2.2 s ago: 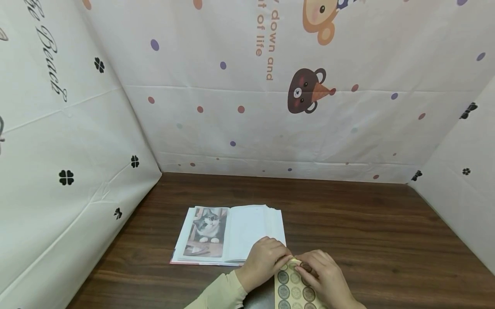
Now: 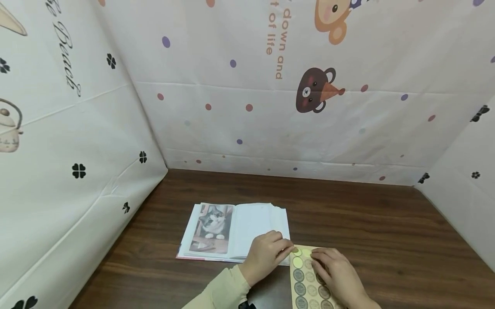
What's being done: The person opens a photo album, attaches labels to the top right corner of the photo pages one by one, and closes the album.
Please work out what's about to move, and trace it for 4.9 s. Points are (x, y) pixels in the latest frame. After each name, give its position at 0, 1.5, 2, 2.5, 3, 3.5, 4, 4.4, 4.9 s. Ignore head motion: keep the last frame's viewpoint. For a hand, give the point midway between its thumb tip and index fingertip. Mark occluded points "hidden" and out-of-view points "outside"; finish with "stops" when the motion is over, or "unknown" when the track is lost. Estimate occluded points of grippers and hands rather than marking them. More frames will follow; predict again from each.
round tan sticker: (298, 251) (305, 259) (305, 260) (304, 261) (305, 260) (301, 248) (249, 213) (235, 210) (232, 213)
left hand: (296, 251) (304, 264) (304, 264) (293, 253) (271, 255) (267, 261) (271, 266) (268, 266) (266, 268)
right hand: (314, 263) (312, 260) (312, 263) (312, 264) (312, 263) (308, 251) (255, 214) (241, 211) (239, 213)

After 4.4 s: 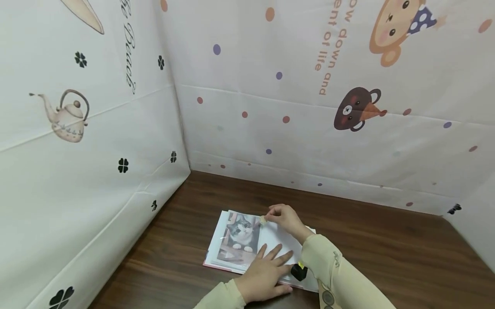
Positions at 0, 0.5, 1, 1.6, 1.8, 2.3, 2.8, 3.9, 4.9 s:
left hand: (296, 282) (295, 283) (293, 282) (293, 281) (292, 282) (291, 283) (298, 287) (294, 287) (245, 258)
right hand: (268, 221) (265, 223) (263, 223) (262, 223) (262, 222) (261, 224) (273, 210) (300, 283) (303, 275)

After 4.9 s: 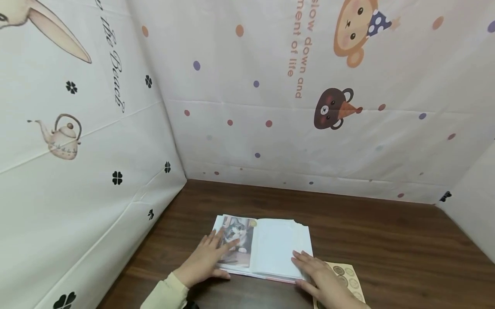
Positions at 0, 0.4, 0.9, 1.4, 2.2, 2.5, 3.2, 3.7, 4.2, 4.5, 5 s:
white photo album: (255, 248) (255, 248) (255, 248) (255, 248) (256, 248) (256, 247) (258, 245) (260, 246) (265, 246) (269, 246) (275, 248)
left hand: (236, 261) (221, 257) (221, 258) (220, 261) (211, 260) (212, 258) (214, 254) (221, 253) (234, 251) (242, 251) (250, 250)

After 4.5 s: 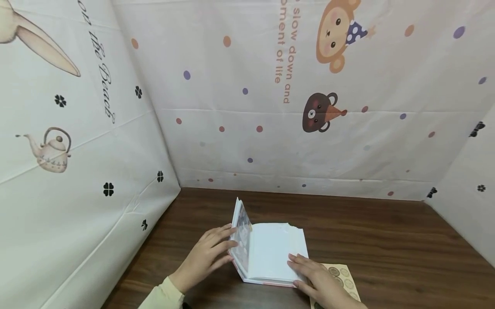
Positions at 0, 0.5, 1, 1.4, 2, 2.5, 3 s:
white photo album: (265, 249) (270, 251) (273, 252) (277, 253) stops
left hand: (237, 255) (245, 253) (254, 256) (273, 260) (290, 271) (299, 277) (300, 277)
right hand: (291, 276) (291, 277) (291, 277) (292, 277) (293, 271) (299, 264) (298, 267)

